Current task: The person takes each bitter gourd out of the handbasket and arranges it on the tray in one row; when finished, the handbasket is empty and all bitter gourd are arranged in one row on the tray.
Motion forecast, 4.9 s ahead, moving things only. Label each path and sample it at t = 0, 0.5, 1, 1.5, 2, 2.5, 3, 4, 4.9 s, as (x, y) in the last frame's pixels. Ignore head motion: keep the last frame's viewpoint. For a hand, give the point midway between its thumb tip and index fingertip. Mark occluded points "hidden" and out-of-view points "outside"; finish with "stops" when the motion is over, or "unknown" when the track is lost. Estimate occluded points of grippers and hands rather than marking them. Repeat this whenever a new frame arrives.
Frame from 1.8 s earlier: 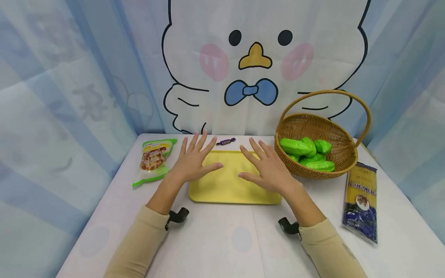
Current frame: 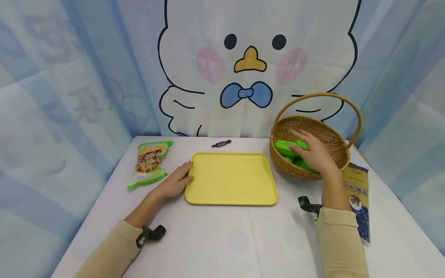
green bitter gourd: (288, 148) (289, 148) (297, 139) (302, 134) (283, 135) (253, 139) (233, 152) (214, 167) (204, 173)
right hand: (290, 138) (288, 145) (296, 139) (298, 135) (281, 138) (254, 143) (231, 158) (211, 170) (203, 174)

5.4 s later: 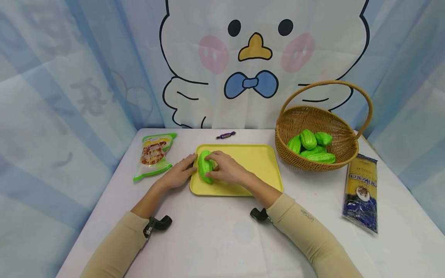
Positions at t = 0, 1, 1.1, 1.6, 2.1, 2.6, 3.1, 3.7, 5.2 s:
green bitter gourd: (323, 139) (323, 139) (323, 139) (323, 139) (323, 139) (323, 139) (323, 139) (324, 138) (325, 129)
right hand: (206, 167) (217, 154) (222, 151) (240, 139) (275, 123) (308, 116) (318, 122) (317, 128) (325, 125)

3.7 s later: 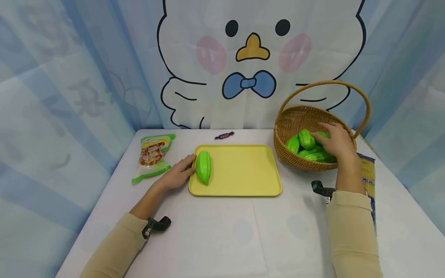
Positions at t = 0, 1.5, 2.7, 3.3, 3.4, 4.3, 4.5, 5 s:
green bitter gourd: (322, 137) (322, 128) (309, 119) (275, 127) (270, 129) (239, 160) (235, 163) (226, 165)
right hand: (315, 127) (323, 125) (314, 118) (280, 126) (275, 128) (242, 152) (237, 155) (229, 153)

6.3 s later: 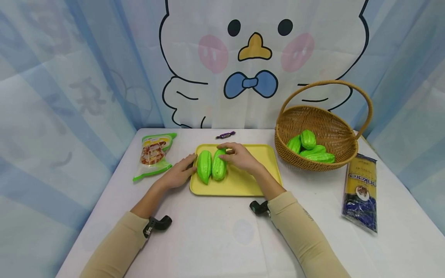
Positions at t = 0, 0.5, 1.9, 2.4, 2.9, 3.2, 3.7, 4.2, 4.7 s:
right hand: (220, 152) (219, 154) (234, 142) (263, 127) (285, 120) (293, 119) (304, 123) (304, 128) (301, 135)

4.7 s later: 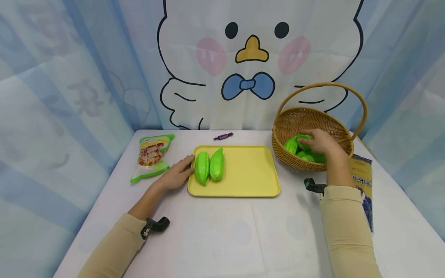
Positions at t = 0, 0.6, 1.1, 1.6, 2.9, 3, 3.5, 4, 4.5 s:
green bitter gourd: (305, 141) (305, 138) (305, 133) (307, 127) (270, 131) (266, 132) (252, 142) (244, 150) (238, 159)
right hand: (298, 136) (299, 139) (300, 135) (300, 131) (267, 139) (264, 141) (252, 144) (243, 154) (236, 162)

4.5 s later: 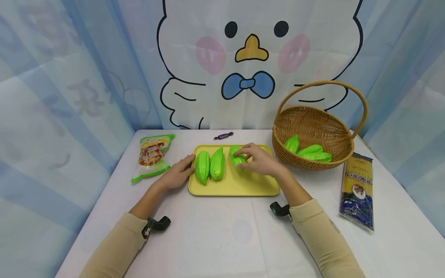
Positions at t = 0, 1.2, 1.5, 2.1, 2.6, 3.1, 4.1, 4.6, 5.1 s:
green bitter gourd: (238, 158) (232, 164) stops
right hand: (236, 161) (233, 163) (233, 163) (232, 164) (231, 164) (234, 158) (277, 127) (301, 127) (308, 135)

